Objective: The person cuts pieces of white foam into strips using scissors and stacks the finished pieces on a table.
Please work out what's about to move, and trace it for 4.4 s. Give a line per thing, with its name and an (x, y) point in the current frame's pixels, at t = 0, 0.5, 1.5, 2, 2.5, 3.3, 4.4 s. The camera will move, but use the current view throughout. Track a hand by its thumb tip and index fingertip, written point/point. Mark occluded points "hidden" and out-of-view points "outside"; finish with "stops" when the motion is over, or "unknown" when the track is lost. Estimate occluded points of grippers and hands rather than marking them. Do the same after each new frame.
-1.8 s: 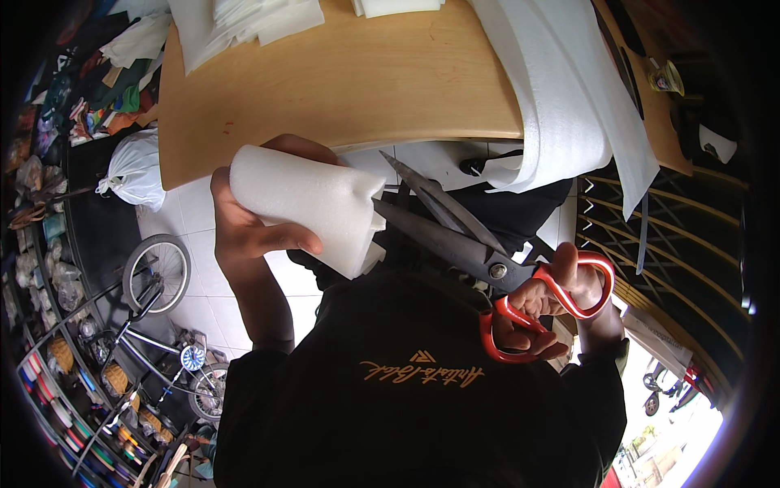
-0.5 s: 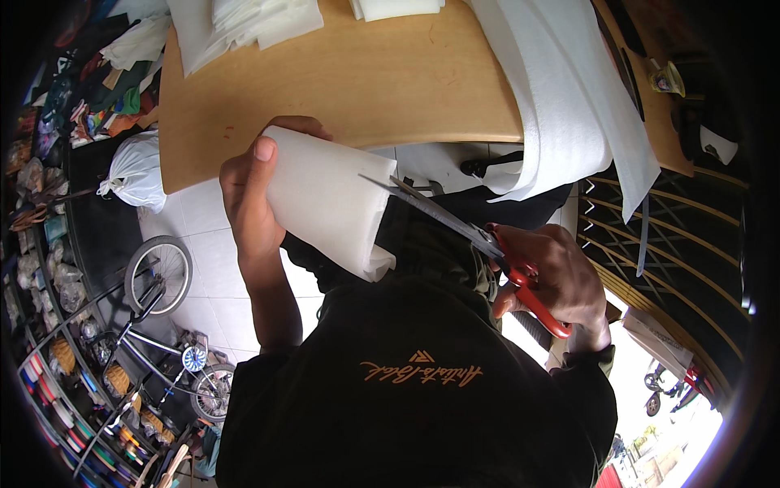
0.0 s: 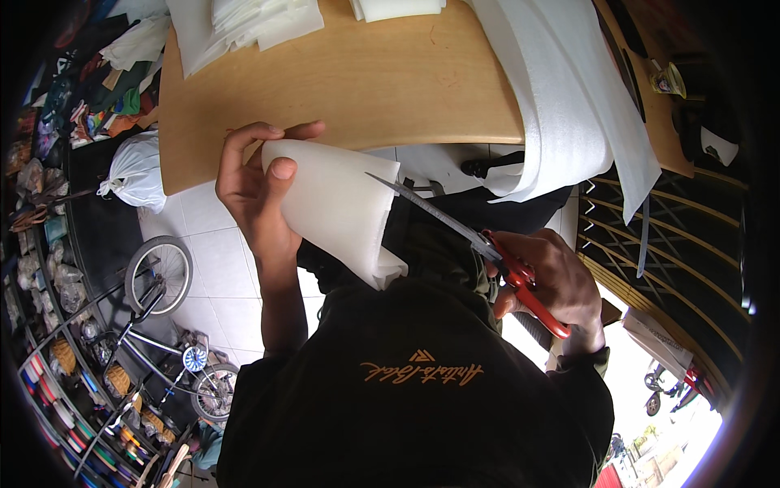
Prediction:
red-handled scissors: (487, 248) (506, 232) (540, 134) (531, 135) (562, 155) (569, 163) (546, 174)
folded white foam bundle: (338, 207) (346, 202) (414, 194) (422, 215) (424, 210) (430, 197) (409, 205)
left hand: (291, 154)/(281, 132) (299, 132)/(321, 111) (393, 185)/(389, 138) (390, 204)/(389, 162) (374, 197)/(408, 176) (396, 207)/(419, 200) (404, 224)/(413, 182)
right hand: (486, 324)/(508, 275) (503, 308)/(534, 247) (460, 173)/(454, 130) (469, 192)/(455, 143) (456, 213)/(464, 147) (449, 216)/(468, 152) (426, 223)/(456, 160)

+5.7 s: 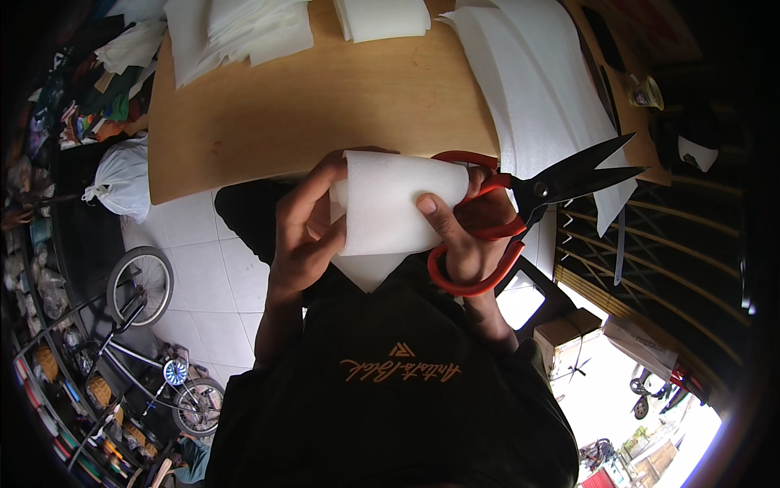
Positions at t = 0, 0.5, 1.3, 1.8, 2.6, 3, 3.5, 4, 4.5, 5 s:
red-handled scissors: (539, 190) (541, 190) (446, 302) (447, 301) (463, 297) (463, 295) (444, 284) (446, 277) (442, 284) (425, 284)
folded white foam bundle: (392, 211) (365, 207) (271, 247) (273, 238) (273, 245) (280, 242) (310, 245) (315, 244) (315, 244) (322, 244)
left hand: (357, 217)/(361, 160) (353, 218)/(333, 164) (223, 229)/(253, 163) (250, 235)/(256, 161) (256, 282)/(256, 179) (267, 280)/(247, 176) (298, 269)/(293, 165) (297, 270)/(322, 197) (307, 274)/(318, 190) (311, 268)/(326, 200)
right hand: (416, 200)/(460, 191) (448, 211)/(466, 203) (523, 405)/(471, 358) (526, 379)/(480, 353) (517, 368)/(496, 345) (530, 349)/(496, 345) (504, 323)/(493, 334) (466, 331)/(495, 333) (501, 346)/(495, 332) (493, 340)/(454, 328)

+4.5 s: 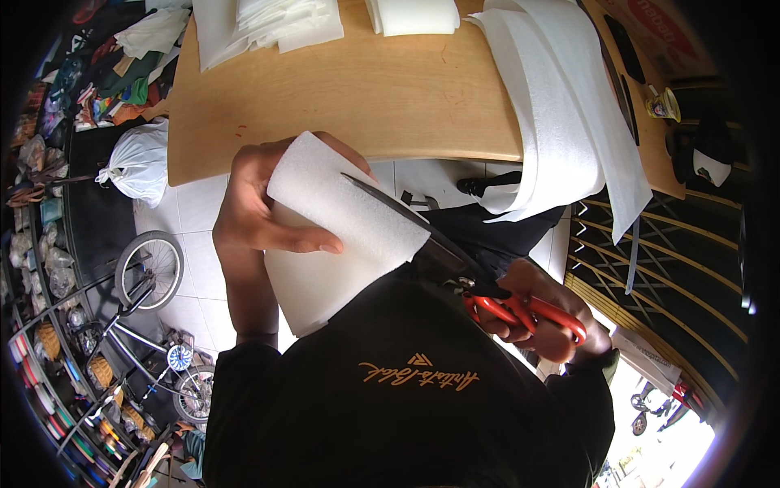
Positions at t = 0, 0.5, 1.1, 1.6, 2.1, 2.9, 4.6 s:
red-handled scissors: (464, 278) (448, 277) (464, 276) (469, 277) (464, 265) (514, 157) (571, 173)
folded white foam bundle: (341, 229) (346, 231) (355, 235) (368, 246) (383, 250) (398, 162) (477, 221)
left hand: (330, 260)/(348, 176) (334, 255)/(354, 187) (351, 261)/(369, 193) (364, 275)/(383, 206) (372, 272)/(391, 217) (408, 164)/(396, 117) (183, 21)/outside
right hand: (522, 341)/(512, 330) (515, 335)/(472, 325) (527, 378)/(489, 328) (538, 389)/(499, 329) (508, 343)/(489, 319) (427, 215)/(450, 168) (559, 190)/(529, 180)

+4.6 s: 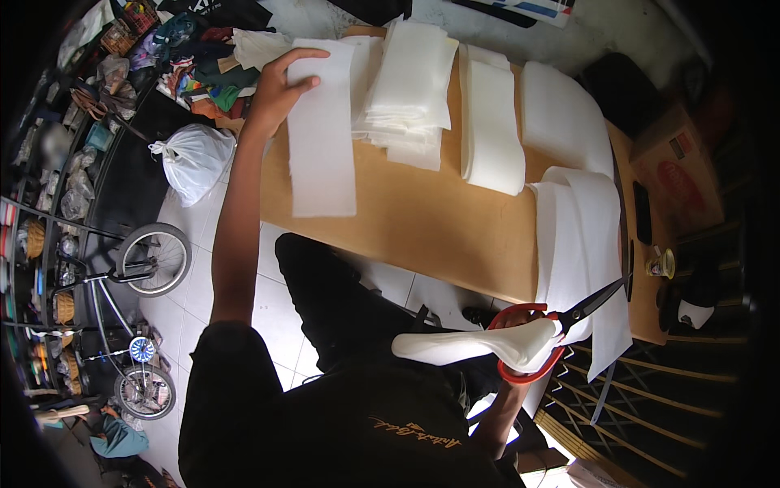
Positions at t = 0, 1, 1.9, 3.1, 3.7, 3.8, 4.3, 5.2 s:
red-handled scissors: (565, 321) (558, 323) (567, 301) (585, 322) (541, 357) (541, 358) (547, 357) (569, 317)
folded white foam bundle: (481, 345) (474, 344) (480, 316) (493, 317) (497, 312) (497, 316) (471, 298) (460, 314)
white foam strip: (322, 129) (349, 83) (392, 126) stops
left hand: (325, 81)/(329, 56) (355, 83)/(342, 64) (457, 329)/(475, 269) (425, 342)/(427, 310) (419, 330)/(416, 288) (418, 332)/(416, 297) (386, 280)/(374, 244) (431, 270)/(441, 242)
right hand: (552, 333)/(532, 322) (511, 334)/(521, 322) (474, 327)/(506, 298) (518, 315)/(549, 299) (539, 329)/(564, 305) (540, 332)/(561, 305) (514, 333)/(546, 316) (482, 316)/(507, 311)

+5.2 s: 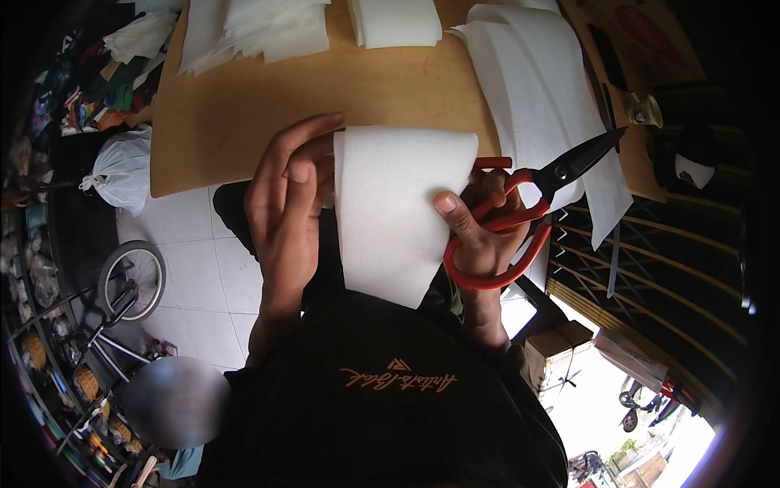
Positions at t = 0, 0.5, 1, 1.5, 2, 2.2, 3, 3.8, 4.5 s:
red-handled scissors: (552, 177) (525, 168) (527, 166) (531, 160) (516, 159) (519, 161) (520, 164) (458, 267) (477, 273)
folded white foam bundle: (396, 207) (406, 225) (404, 227) (397, 230) (384, 238) (384, 239) (378, 235) (325, 212) (317, 220)
left hand: (322, 164)/(332, 123) (386, 182)/(377, 140) (375, 191)/(381, 174) (374, 196)/(386, 177) (377, 209)/(383, 181) (376, 212)/(373, 185) (358, 207)/(356, 199) (304, 183)/(291, 159) (294, 193)/(287, 134)
right hand: (431, 201)/(465, 185) (438, 190)/(465, 184) (436, 193)/(464, 190) (422, 205)/(456, 188) (410, 217)/(451, 199) (411, 220)/(447, 195) (427, 209)/(454, 197) (475, 336)/(460, 318) (504, 345)/(466, 319)

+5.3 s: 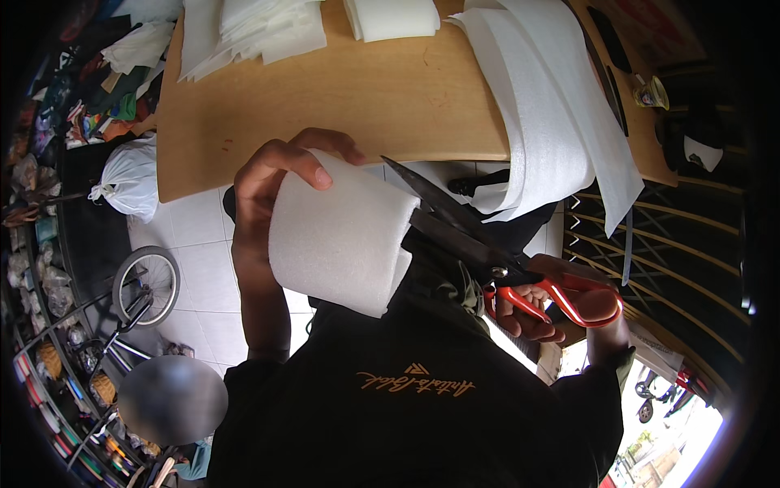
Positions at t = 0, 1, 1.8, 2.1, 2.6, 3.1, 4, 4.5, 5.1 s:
red-handled scissors: (497, 268) (501, 273) (499, 277) (490, 278) (491, 278) (491, 273) (485, 261) (475, 263) (467, 275)
folded white foam bundle: (338, 234) (332, 237) (340, 241) (336, 240) (342, 246) (364, 250) (368, 256) (356, 264) (359, 270)
left hand: (323, 241)/(326, 183) (315, 240)/(320, 182) (306, 235)/(314, 228) (307, 237)/(313, 223) (301, 250)/(324, 231) (309, 254)/(346, 232) (331, 245)/(356, 240) (307, 260)/(346, 240) (315, 262)/(354, 253)
right hand: (553, 315)/(515, 317) (552, 270)/(526, 323) (547, 288)/(505, 296) (514, 296)/(474, 284) (498, 300)/(463, 287) (527, 299)/(491, 296) (534, 271)/(507, 291) (555, 306)/(514, 306) (502, 320)/(488, 326)

